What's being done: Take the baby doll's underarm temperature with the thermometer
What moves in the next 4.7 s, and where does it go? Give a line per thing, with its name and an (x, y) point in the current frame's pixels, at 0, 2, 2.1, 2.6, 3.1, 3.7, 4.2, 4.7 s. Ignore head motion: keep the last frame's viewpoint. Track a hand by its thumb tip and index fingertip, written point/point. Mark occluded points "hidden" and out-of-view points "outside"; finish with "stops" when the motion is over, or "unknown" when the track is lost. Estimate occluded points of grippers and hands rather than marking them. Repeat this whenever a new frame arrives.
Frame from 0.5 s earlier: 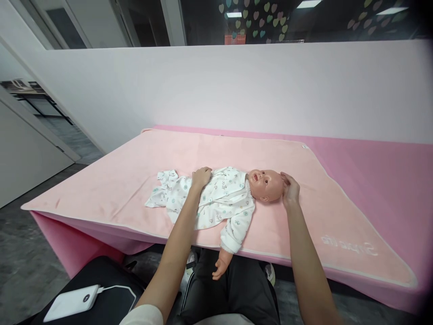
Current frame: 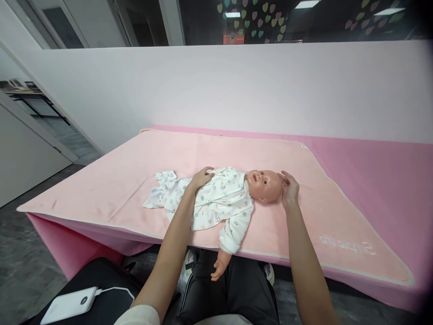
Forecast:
glass thermometer with blue tip: hidden (233, 174) (248, 178) (282, 218) stops
left hand: (213, 173)/(213, 170) (219, 167)/(222, 164) (219, 167)/(222, 164) (231, 175)/(233, 172) (234, 180)/(236, 177) (235, 182)/(239, 181) (236, 185)/(239, 182) (236, 183)/(240, 176)
right hand: (285, 175)/(282, 172) (245, 175)/(241, 177) (263, 184)/(258, 184) (292, 221)/(292, 216) (237, 184)/(233, 181) (237, 187)/(235, 181) (236, 188)/(239, 183) (236, 190)/(236, 190)

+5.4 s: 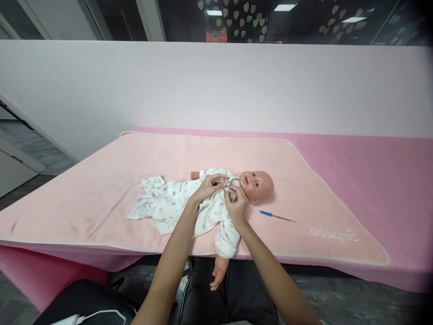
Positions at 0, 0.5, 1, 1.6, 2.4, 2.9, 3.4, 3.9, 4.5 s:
left hand: (229, 186)/(230, 179) (219, 197)/(219, 185) (214, 203)/(218, 197) (220, 200)/(223, 194) (219, 200)/(221, 198) (216, 200)/(219, 198) (218, 201)/(219, 197) (199, 206)/(204, 200) (194, 208)/(202, 202)
right hand: (229, 191)/(228, 189) (232, 191)/(235, 192) (232, 194)/(228, 185) (227, 196)/(221, 192) (226, 196)/(221, 194) (226, 196)/(221, 194) (226, 196)/(222, 194) (228, 197)/(219, 192) (208, 207)/(208, 207)

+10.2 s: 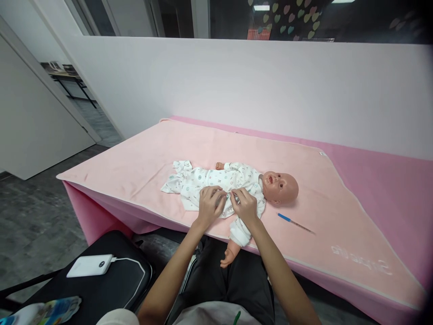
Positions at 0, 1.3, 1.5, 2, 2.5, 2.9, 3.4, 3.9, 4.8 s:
glass thermometer with blue tip: (296, 224) (278, 229) (323, 259) (291, 225) (291, 226) (298, 224) (297, 221) stops
left hand: (222, 197)/(225, 194) (222, 197)/(226, 194) (222, 197)/(226, 194) (215, 193)/(213, 188) (212, 192)/(211, 187) (250, 186)/(253, 180) (254, 188)/(254, 187) (250, 190)/(253, 192) (247, 187)/(246, 193)
right hand: (233, 193)/(230, 192) (306, 219)/(312, 247) (314, 222)/(319, 254) (317, 221)/(320, 249) (318, 225)/(318, 248) (320, 227)/(310, 235) (271, 200)/(273, 187) (255, 193)/(251, 183) (254, 189)/(252, 183)

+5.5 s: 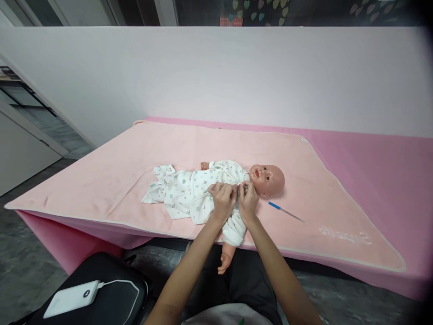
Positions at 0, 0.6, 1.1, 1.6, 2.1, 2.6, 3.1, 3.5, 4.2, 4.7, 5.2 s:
glass thermometer with blue tip: (286, 211) (286, 211) (286, 211) (286, 211) (286, 211) (286, 211) (286, 211) (286, 211) (286, 213) (276, 194) hidden
left hand: (235, 187)/(235, 193) (227, 191)/(228, 187) (226, 190)/(227, 189) (226, 191)/(227, 191) (211, 197)/(213, 195) (214, 197)/(214, 193) (212, 194)/(211, 193) (208, 194)/(206, 188) (229, 187)/(231, 181) (218, 150)/(221, 148) (229, 173)/(233, 167)
right hand: (242, 185)/(241, 185) (249, 186)/(245, 183) (233, 192)/(228, 184) (231, 190)/(229, 189) (234, 191)/(231, 188) (232, 192)/(229, 188) (234, 195)/(230, 194) (233, 195)/(230, 195) (285, 211)/(283, 203) (297, 202)/(292, 197) unknown

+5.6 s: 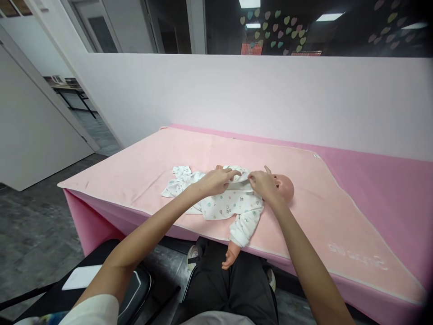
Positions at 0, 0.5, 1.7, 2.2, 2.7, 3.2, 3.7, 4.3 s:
left hand: (226, 182)/(239, 176) (233, 165)/(233, 169) (230, 169)/(228, 175) (230, 169)/(228, 176) (230, 168)/(228, 175) (259, 187)/(257, 184) (241, 163)/(241, 169) (245, 166)/(245, 171)
right hand: (253, 179)/(248, 179) (245, 175)/(237, 176) (286, 175)/(281, 175) (295, 176)/(289, 174) (289, 175)/(283, 174) (289, 175)/(282, 175) (251, 177)/(245, 177) (289, 220)/(286, 217)

